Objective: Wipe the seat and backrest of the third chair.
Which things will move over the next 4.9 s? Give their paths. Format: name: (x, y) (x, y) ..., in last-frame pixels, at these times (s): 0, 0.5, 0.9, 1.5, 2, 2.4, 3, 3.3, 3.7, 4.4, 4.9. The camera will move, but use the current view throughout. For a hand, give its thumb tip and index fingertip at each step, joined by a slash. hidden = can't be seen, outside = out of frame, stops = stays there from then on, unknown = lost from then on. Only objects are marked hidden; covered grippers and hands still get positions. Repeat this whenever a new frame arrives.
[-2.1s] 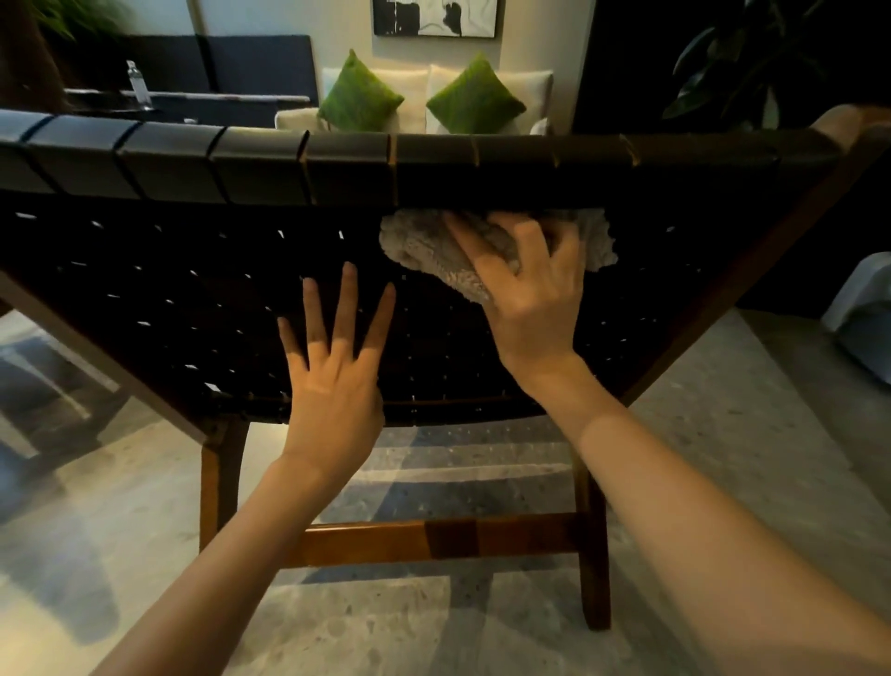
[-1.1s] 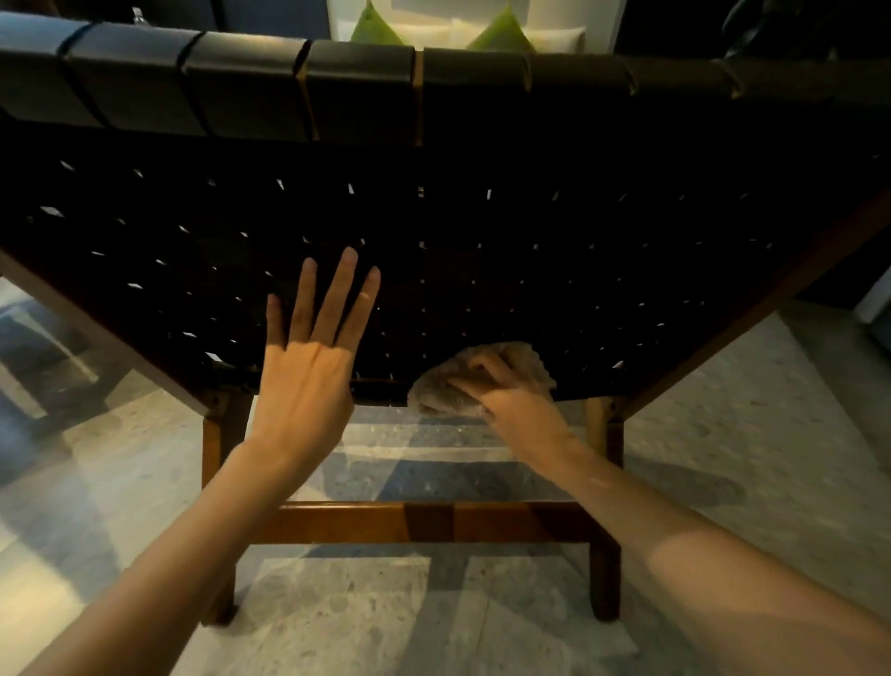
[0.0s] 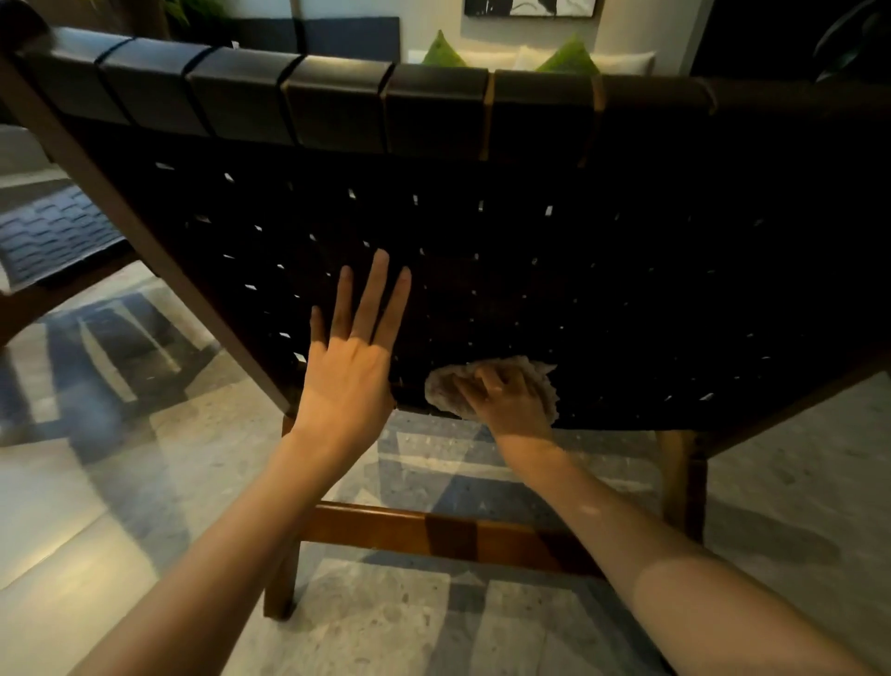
gray cleaning cloth: (487, 386) (455, 357) (435, 227) (419, 299) (403, 388) (349, 211) (367, 346) (368, 376) (301, 397) (193, 361) (230, 235)
left hand: (381, 374)/(397, 270) (323, 385)/(326, 282) (241, 375)/(226, 263) (246, 357)/(216, 266) (217, 363)/(196, 266) (226, 349)/(188, 245) (226, 357)/(205, 264) (224, 362)/(207, 267) (305, 477)/(292, 356) (170, 446)/(202, 366) (93, 305)/(41, 201)
right hand: (487, 396)/(469, 395) (475, 361)/(440, 345) (428, 234)/(371, 194) (413, 302)/(372, 270) (401, 403)/(365, 374) (346, 224)/(283, 176) (368, 381)/(349, 344) (352, 407)/(339, 386) (329, 426)/(301, 393) (198, 439)/(206, 292) (261, 275)/(214, 209)

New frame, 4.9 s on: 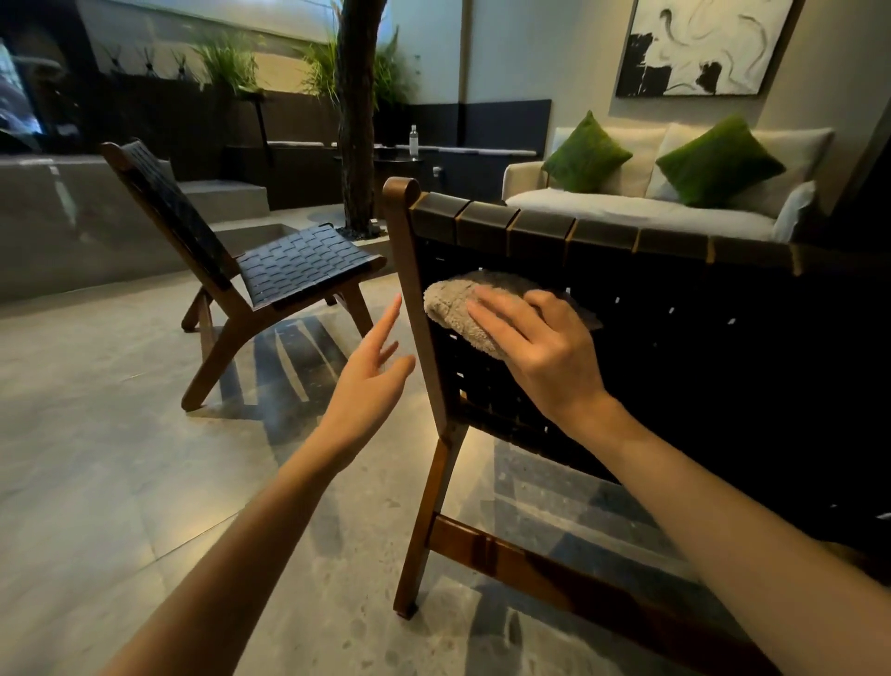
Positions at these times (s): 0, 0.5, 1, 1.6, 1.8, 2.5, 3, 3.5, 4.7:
gray cleaning cloth: (487, 312) (468, 300) (480, 375) (510, 423) (546, 436) (844, 535) outside outside (836, 547)
left hand: (413, 349)/(399, 286) (415, 358)/(411, 282) (429, 409)/(430, 338) (452, 440)/(450, 369) (481, 469)/(483, 397) (651, 514)/(669, 472) (677, 530)/(697, 472) (690, 524)/(698, 466) (667, 514)/(682, 461)
right hand: (497, 340)/(485, 297) (443, 322)/(443, 295) (490, 379)/(463, 364) (507, 440)/(488, 405) (541, 459)/(522, 420) (846, 548)/(825, 504) outside outside (818, 565)/(819, 506)

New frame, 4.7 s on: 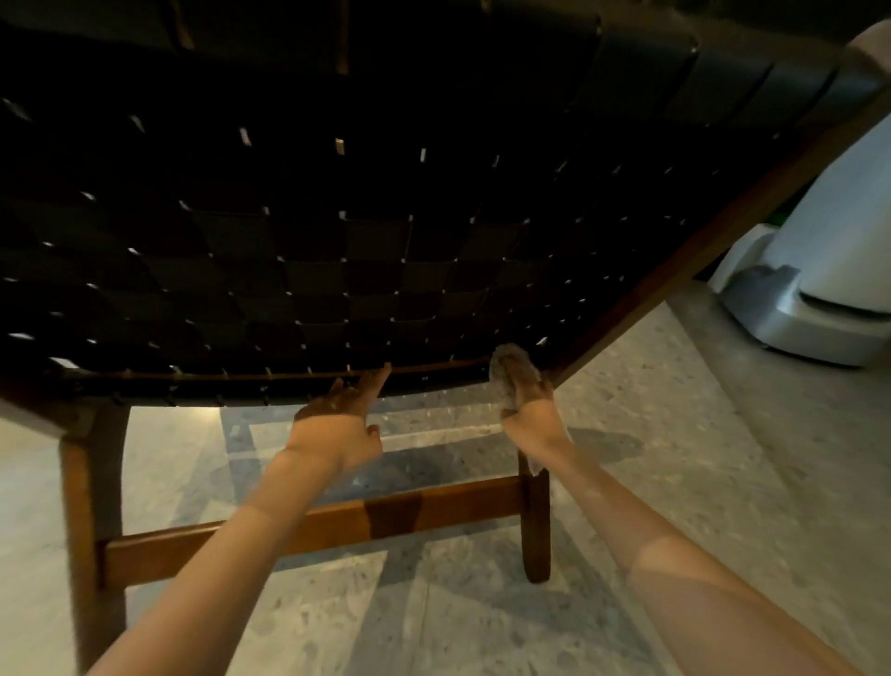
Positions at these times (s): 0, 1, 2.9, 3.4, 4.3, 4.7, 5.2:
gray cleaning cloth: (515, 383) outside (417, 389) (491, 441) (552, 460) (537, 458) (594, 414)
left hand: (380, 418)/(385, 354) outside (226, 457)/(212, 370) (419, 442)/(398, 400) (524, 443)/(509, 425) (518, 438)/(505, 425) (579, 384)/(580, 375)
right hand: (506, 405)/(501, 353) outside (420, 403)/(411, 367) (482, 468)/(493, 419) (563, 432)/(563, 430) (556, 422)/(550, 422) (621, 397)/(632, 393)

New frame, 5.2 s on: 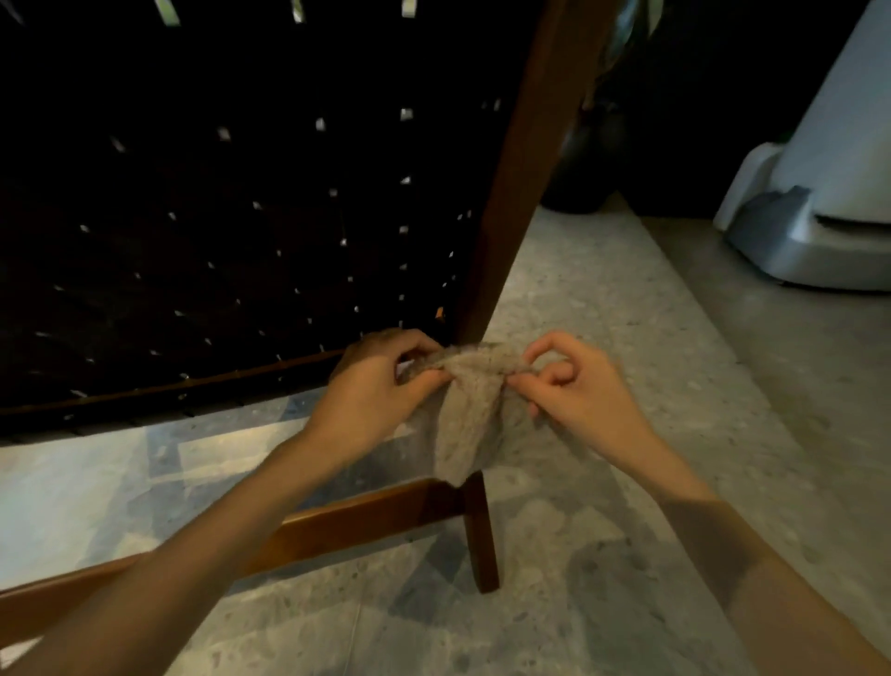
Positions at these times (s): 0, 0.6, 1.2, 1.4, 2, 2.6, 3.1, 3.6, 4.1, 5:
gray cleaning cloth: (471, 401) outside (492, 217) (470, 313) (450, 404) (458, 423) (465, 508) (478, 528) (493, 568) (453, 404)
left hand: (447, 364)/(448, 353) outside (462, 194)/(459, 210) (445, 292)/(443, 313) (414, 373)/(410, 390) (460, 425)/(455, 413) (476, 516)/(477, 508) (466, 518)/(475, 543) (483, 551)/(475, 582) (449, 399)/(438, 372)
right hand: (508, 374)/(518, 368) outside (511, 171)/(544, 125) (475, 284)/(504, 243) (470, 377)/(473, 365) (474, 418)/(462, 423) (492, 511)/(483, 508) (484, 496)/(472, 497) (500, 532)/(499, 547) (481, 398)/(481, 392)

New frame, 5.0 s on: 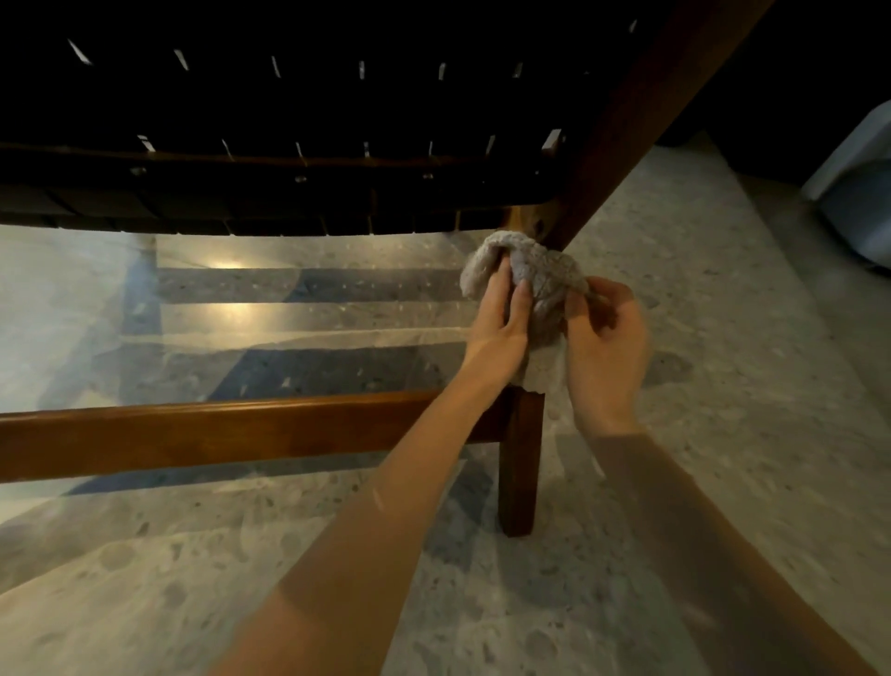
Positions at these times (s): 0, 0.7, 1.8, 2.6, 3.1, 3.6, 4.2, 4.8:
gray cleaning cloth: (532, 293) (523, 321) (363, 444) (350, 443) (377, 428) (393, 427) (128, 443) (54, 445)
left hand: (526, 285)/(513, 251) (530, 323)/(509, 277) (347, 400)/(306, 273) (308, 386)/(298, 360) (354, 432)/(354, 375) (382, 434)/(381, 373) (95, 456)/(97, 410) outside/(39, 399)
right hand: (579, 288)/(581, 278) (560, 329)/(559, 327) (402, 362)/(386, 350) (426, 375)/(429, 367) (398, 436)/(403, 372) (406, 437)/(420, 372) (137, 452)/(166, 381) (70, 451)/(98, 386)

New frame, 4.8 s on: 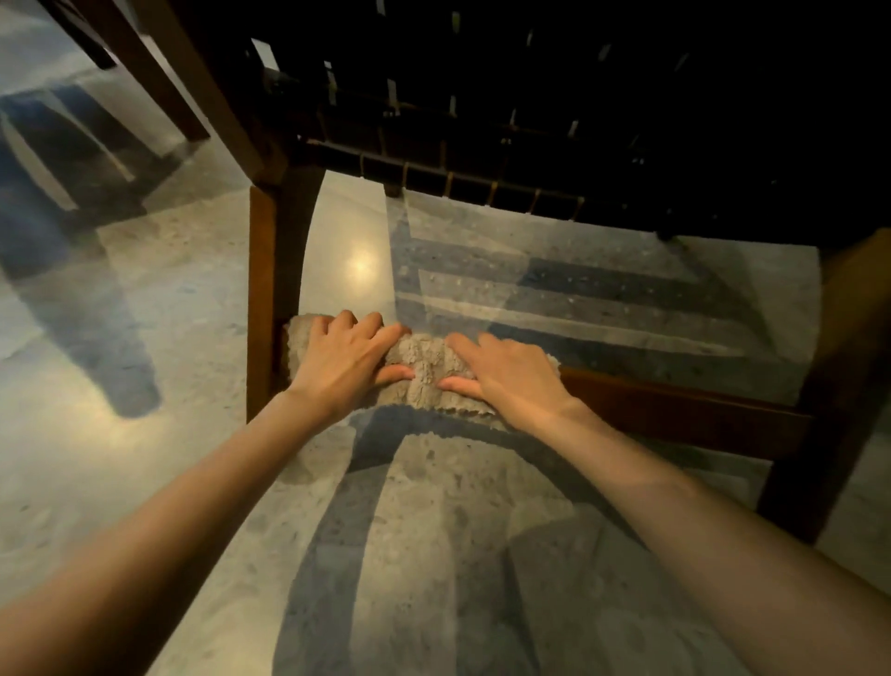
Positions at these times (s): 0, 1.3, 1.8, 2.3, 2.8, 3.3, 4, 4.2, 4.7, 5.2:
gray cleaning cloth: (425, 371) (440, 374) (381, 360) (383, 361) (385, 426) (400, 420) (392, 421) (394, 417) (396, 406) (549, 433)
left hand: (423, 368)/(402, 332) (434, 370)/(415, 341) (373, 356)/(361, 331) (340, 357)/(358, 329) (331, 441)/(337, 409) (351, 436)/(328, 403) (339, 418)/(334, 416) (334, 409)/(331, 408) (340, 392)/(354, 374) (506, 425)/(499, 407)
right hand: (435, 378)/(446, 331) (443, 375)/(452, 330) (386, 365)/(394, 327) (438, 357)/(426, 345) (450, 439)/(437, 421) (440, 437)/(448, 426) (427, 434)/(420, 436) (430, 433)/(429, 429) (435, 415)/(425, 411) (601, 440)/(589, 431)

